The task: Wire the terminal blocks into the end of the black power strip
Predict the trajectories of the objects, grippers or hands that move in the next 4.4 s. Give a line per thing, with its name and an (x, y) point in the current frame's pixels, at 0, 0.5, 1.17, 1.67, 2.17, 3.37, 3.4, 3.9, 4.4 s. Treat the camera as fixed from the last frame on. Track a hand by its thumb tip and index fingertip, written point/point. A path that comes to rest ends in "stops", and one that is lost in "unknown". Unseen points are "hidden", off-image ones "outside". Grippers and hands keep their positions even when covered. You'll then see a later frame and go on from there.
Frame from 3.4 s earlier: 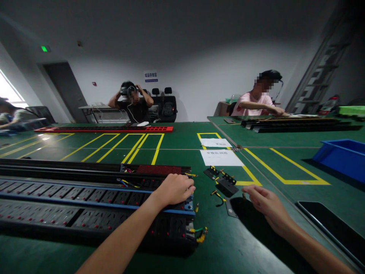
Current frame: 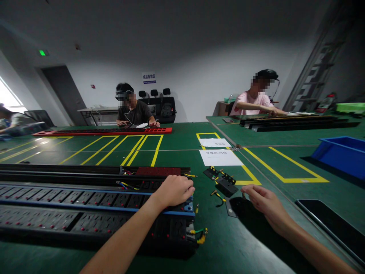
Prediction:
left hand: (193, 189)/(187, 191) (194, 189)/(187, 191) (194, 189)/(187, 191) (194, 188)/(187, 191) (194, 189)/(187, 191) (196, 183)/(195, 184) (197, 183)/(195, 185) (197, 194)/(191, 194) (202, 188)/(199, 188)

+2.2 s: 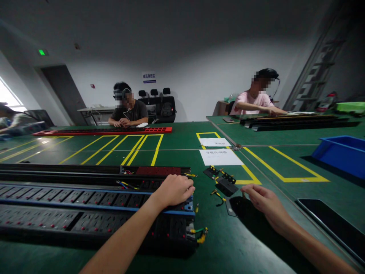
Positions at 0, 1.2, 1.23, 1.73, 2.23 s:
left hand: (194, 188)/(187, 191) (196, 183)/(195, 184) (197, 183)/(195, 184) (197, 193)/(191, 193) (202, 188)/(199, 187)

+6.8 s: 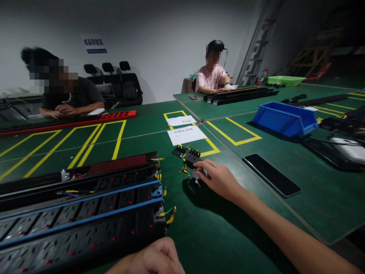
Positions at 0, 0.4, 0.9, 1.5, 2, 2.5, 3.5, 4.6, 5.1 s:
small metal screw: (196, 181) (186, 181) (177, 199) (186, 184) stops
left hand: outside outside outside outside outside outside outside (181, 273)/(162, 263) outside/(162, 263)
right hand: (199, 172)/(193, 168) (194, 181)/(185, 176) (177, 199)/(176, 197) (187, 183)/(182, 182) (189, 180)/(186, 181) (189, 180)/(186, 182) (188, 182)/(185, 183) stops

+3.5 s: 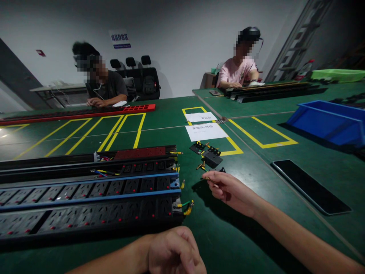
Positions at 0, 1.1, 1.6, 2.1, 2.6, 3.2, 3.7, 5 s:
left hand: outside/(177, 267) (202, 259)/(180, 246) (202, 261)/(180, 246) (197, 258)/(179, 247) (192, 253)/(185, 250) stops

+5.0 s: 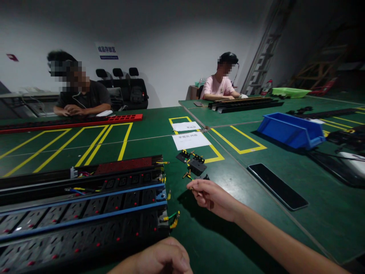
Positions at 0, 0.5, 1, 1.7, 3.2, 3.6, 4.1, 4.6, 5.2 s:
left hand: (179, 271)/(173, 270) (181, 273)/(172, 269) (183, 271)/(172, 272) (181, 273)/(171, 273) outside/(172, 272) (181, 273)/(172, 273) outside outside/(170, 272) outside

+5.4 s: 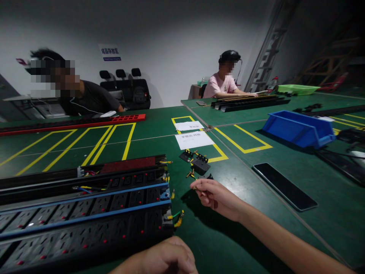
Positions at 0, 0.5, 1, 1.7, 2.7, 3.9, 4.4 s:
left hand: (186, 273)/(173, 272) (186, 273)/(172, 272) (188, 273)/outside outside outside outside outside

